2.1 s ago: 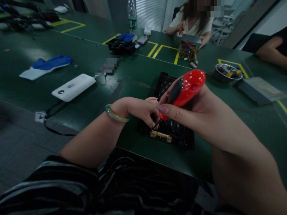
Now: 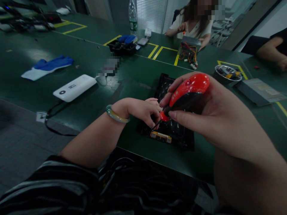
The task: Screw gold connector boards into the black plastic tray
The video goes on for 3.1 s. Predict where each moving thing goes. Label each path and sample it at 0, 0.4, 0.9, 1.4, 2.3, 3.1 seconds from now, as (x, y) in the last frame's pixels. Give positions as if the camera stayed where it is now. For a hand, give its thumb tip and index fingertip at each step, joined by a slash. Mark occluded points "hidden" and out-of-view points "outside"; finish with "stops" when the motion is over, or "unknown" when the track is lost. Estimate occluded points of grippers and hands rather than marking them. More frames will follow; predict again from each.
red and black screwdriver: (181, 98) (181, 98) (181, 99) (182, 97) (196, 91) (210, 87)
right hand: (176, 114)/(169, 93) (175, 114)/(169, 93) (158, 115)/(166, 91) (160, 111)/(171, 95) (187, 98)/(189, 75) (192, 92)/(199, 73)

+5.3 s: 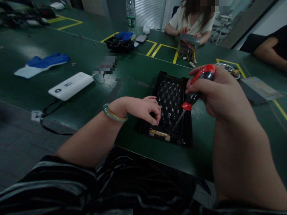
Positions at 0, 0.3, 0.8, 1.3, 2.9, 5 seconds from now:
red and black screwdriver: hidden (194, 89) (194, 89) (195, 88) (187, 97) hidden
left hand: (158, 124)/(156, 125) (158, 124)/(156, 125) (158, 125)/(156, 125) (158, 124)/(156, 125) (159, 125)/(157, 124) (170, 126)/(168, 131)

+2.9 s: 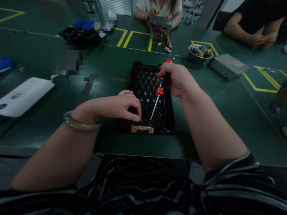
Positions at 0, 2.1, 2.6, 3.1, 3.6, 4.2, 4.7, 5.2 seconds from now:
red and black screwdriver: (162, 84) hidden hidden (198, 64) (168, 64) (157, 73) (171, 75) (172, 85)
left hand: (140, 120)/(139, 119) (152, 118)/(150, 124) (156, 123)/(155, 126) (154, 122)/(155, 127) (149, 119)/(153, 122) (150, 122)/(153, 125) (151, 123)/(154, 124) (151, 124)/(154, 125)

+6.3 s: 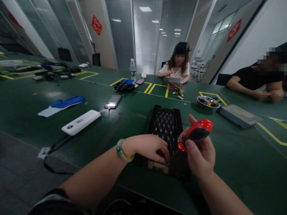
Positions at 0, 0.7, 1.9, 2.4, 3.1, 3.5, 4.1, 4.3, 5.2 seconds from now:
red and black screwdriver: (193, 134) (190, 126) (213, 124) (190, 125) (199, 125) (218, 125) (201, 127) (203, 127) (230, 133)
left hand: (165, 163)/(169, 165) (167, 144)/(169, 146) (169, 147)/(169, 140) (160, 137)/(160, 135) (163, 144)/(163, 142) (165, 144)/(165, 143) (172, 165)/(171, 168) (173, 166)/(170, 168) (172, 164)/(167, 164)
right hand: (186, 139)/(191, 121) (182, 129)/(191, 116) (207, 124)/(211, 114) (183, 126)/(189, 120) (189, 126)/(197, 118) (207, 126)/(214, 118) (194, 129)/(197, 119) (196, 129)/(199, 119) (219, 135)/(220, 121)

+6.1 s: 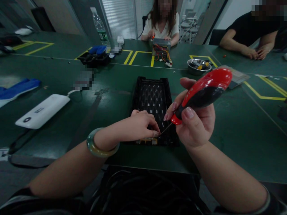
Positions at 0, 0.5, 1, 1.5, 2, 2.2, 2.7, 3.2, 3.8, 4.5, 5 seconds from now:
red and black screwdriver: (197, 97) (181, 100) (180, 100) (183, 98) (184, 101) (185, 103) (191, 103) (185, 102) (186, 100) (171, 95) (159, 108)
right hand: (188, 112)/(181, 87) (174, 114)/(178, 82) (170, 116)/(169, 87) (167, 111)/(191, 67) (163, 120)/(178, 74) (163, 118)/(178, 70) (173, 114)/(176, 99) (171, 115)/(175, 91) (175, 113)/(174, 87) (161, 98)/(165, 89) (162, 107)/(153, 102)

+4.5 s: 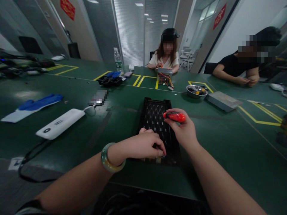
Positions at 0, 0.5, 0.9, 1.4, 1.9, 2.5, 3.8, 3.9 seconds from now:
red and black screwdriver: (174, 117) (163, 127) (201, 120) (178, 125) (190, 120) (195, 116) stops
left hand: (163, 154)/(164, 156) (163, 152)/(164, 155) (161, 149)/(161, 152) (161, 147)/(162, 150) (163, 158)/(164, 156) (163, 155)/(161, 156) (163, 153)/(158, 153) (163, 153)/(160, 154)
right hand: (166, 119)/(169, 112) (166, 126)/(158, 121) (196, 121)/(192, 119) (171, 130)/(170, 127) (184, 121)/(181, 121) (186, 116)/(188, 118) (185, 119)/(185, 118) (182, 119)/(184, 118)

